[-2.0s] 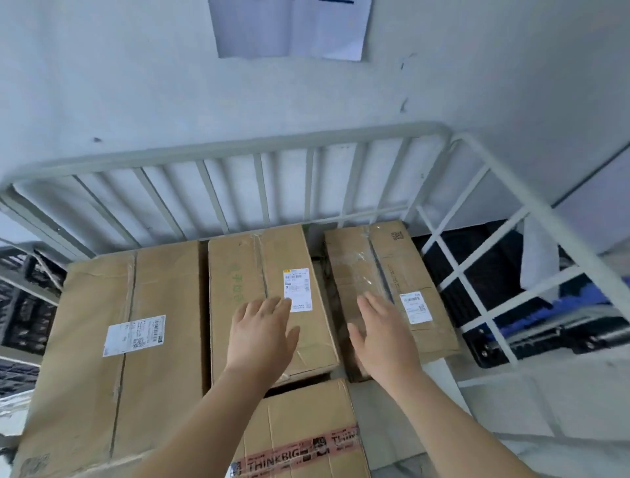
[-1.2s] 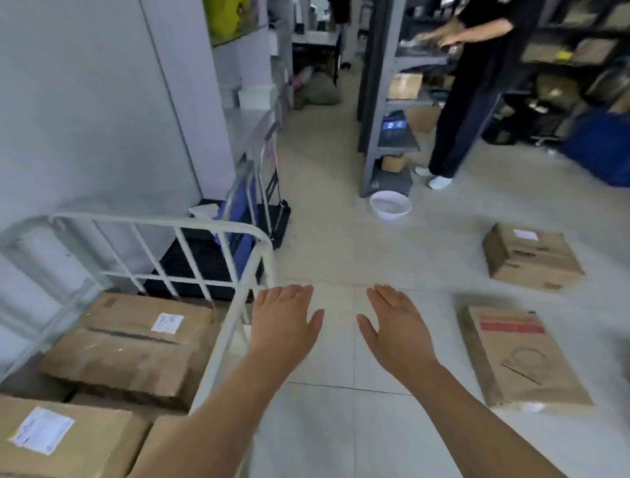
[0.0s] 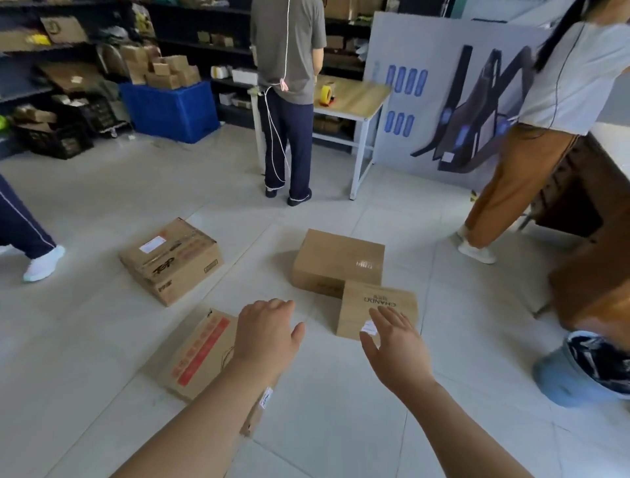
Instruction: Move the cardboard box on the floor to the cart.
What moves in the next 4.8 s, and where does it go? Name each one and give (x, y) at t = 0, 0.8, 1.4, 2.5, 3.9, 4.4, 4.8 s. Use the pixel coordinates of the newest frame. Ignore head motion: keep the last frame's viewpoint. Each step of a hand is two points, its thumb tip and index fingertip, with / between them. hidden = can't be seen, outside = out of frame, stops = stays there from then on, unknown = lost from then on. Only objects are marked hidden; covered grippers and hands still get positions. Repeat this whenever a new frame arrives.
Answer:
plain brown cardboard box: (339, 261) (339, 261) (339, 261) (303, 252) (290, 242) (265, 193) (211, 222)
left hand: (301, 318)/(289, 308) (342, 211)/(334, 209) (336, 238)/(332, 237) (314, 272)/(305, 264) (295, 244)/(274, 248) (297, 205)/(258, 217) (279, 237)/(219, 272)
right hand: (364, 329)/(370, 304) (378, 218)/(382, 212) (366, 244)/(370, 241) (324, 273)/(323, 267) (311, 236)/(316, 231) (306, 185)/(297, 174) (268, 200)/(240, 183)

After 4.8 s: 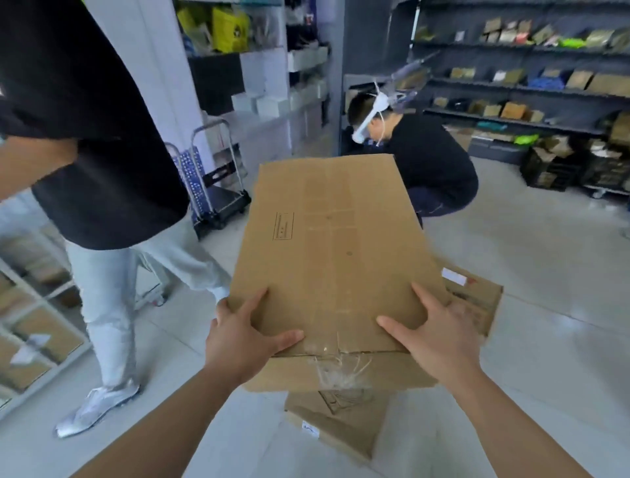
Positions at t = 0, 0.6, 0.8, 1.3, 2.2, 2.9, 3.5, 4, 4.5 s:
plain brown cardboard box: (333, 264) (115, 216) (72, 200) outside outside outside (16, 219) stops
left hand: (302, 333)/(263, 283) (73, 268)/(46, 249) (41, 242)/(9, 234) outside outside outside (21, 239)/outside (12, 234)/(3, 236) outside
right hand: (378, 314)/(414, 279) (153, 239)/(192, 210) (112, 214)/(147, 188) (1, 158)/(28, 140) outside (12, 186)/(31, 181) (48, 223)/(60, 212) (48, 217)/(55, 212) (24, 179)/(33, 175)

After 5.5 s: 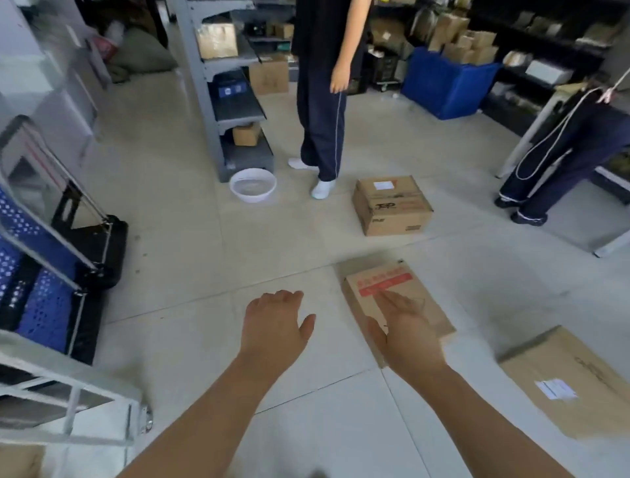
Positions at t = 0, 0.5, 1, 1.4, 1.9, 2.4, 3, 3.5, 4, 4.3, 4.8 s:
induction cooker box with red stripe: (396, 304) (396, 304) (396, 304) (396, 304) (402, 309) (406, 307) (409, 262) (421, 250) (289, 434) outside hidden
left hand: (312, 311)/(301, 294) (434, 287)/(420, 276) (445, 283)/(432, 273) (432, 315)/(417, 304) (411, 339)/(391, 325) (411, 334)/(388, 318) (422, 291)/(391, 279) (468, 301)/(413, 295) outside unknown
right hand: (369, 312)/(376, 287) (487, 293)/(491, 285) (490, 281)/(489, 275) (466, 305)/(463, 297) (439, 326)/(438, 314) (434, 319)/(436, 305) (449, 266)/(446, 252) (482, 241)/(463, 216) (384, 351)/(345, 298) outside unknown

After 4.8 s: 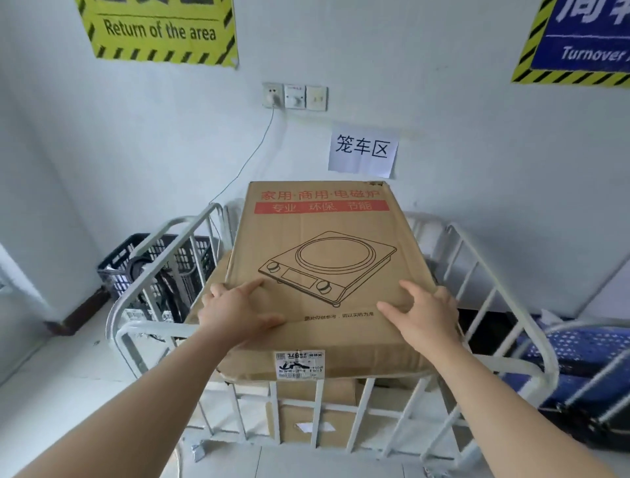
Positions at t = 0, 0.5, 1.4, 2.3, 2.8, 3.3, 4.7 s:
induction cooker box with red stripe: (323, 271) (271, 238) (237, 257) (238, 265) (228, 259) (228, 259) hidden
left hand: (286, 315)/(262, 275) (244, 264)/(228, 244) (214, 275)/(206, 263) (212, 288)/(209, 273) (233, 246)/(233, 243) (285, 251)/(292, 248) unknown
right hand: (379, 301)/(402, 279) (308, 253)/(325, 242) (260, 274)/(276, 270) (256, 288)/(269, 279) (268, 250)/(280, 244) (307, 266)/(329, 261) unknown

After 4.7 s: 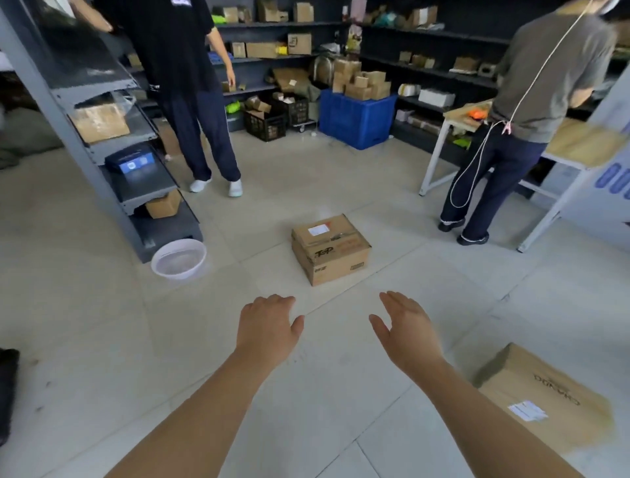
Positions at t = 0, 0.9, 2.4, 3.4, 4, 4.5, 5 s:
cardboard box with TOP logo: (331, 248) (331, 248) (331, 244) (296, 191) (236, 199) (100, 362) hidden
left hand: (301, 312)/(292, 302) (347, 195)/(340, 196) (329, 257)/(316, 253) (306, 197)/(285, 198) (280, 202)/(250, 218) (207, 370)/(150, 464) unknown
right hand: (373, 314)/(383, 291) (385, 191)/(387, 187) (355, 247)/(357, 240) (329, 179)/(328, 172) (279, 166)/(263, 157) (169, 267)/(131, 253) outside

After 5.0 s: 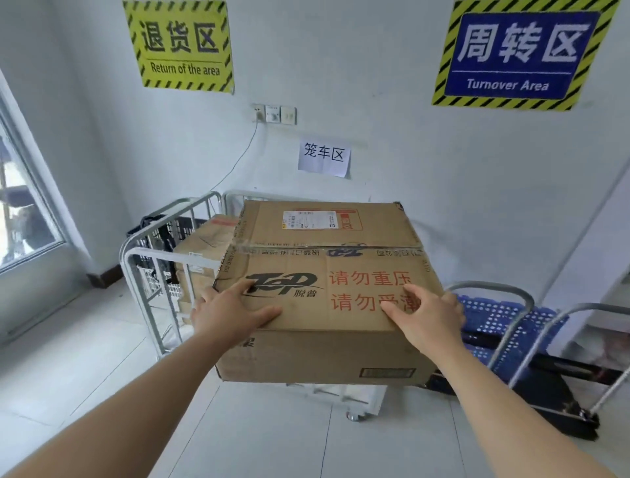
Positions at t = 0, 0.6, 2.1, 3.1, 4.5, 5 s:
cardboard box with TOP logo: (325, 278) (283, 199) (329, 232) (338, 238) (283, 227) (286, 225)
left hand: (281, 306)/(255, 280) (256, 212)/(238, 203) (309, 242)/(301, 236) (322, 239)/(331, 226) (264, 238)/(255, 227) (264, 234)/(257, 223)
right hand: (382, 300)/(406, 282) (315, 207)/(330, 201) (346, 246)/(357, 244) (337, 255)/(348, 249) (304, 234)/(311, 228) (306, 236)/(315, 230)

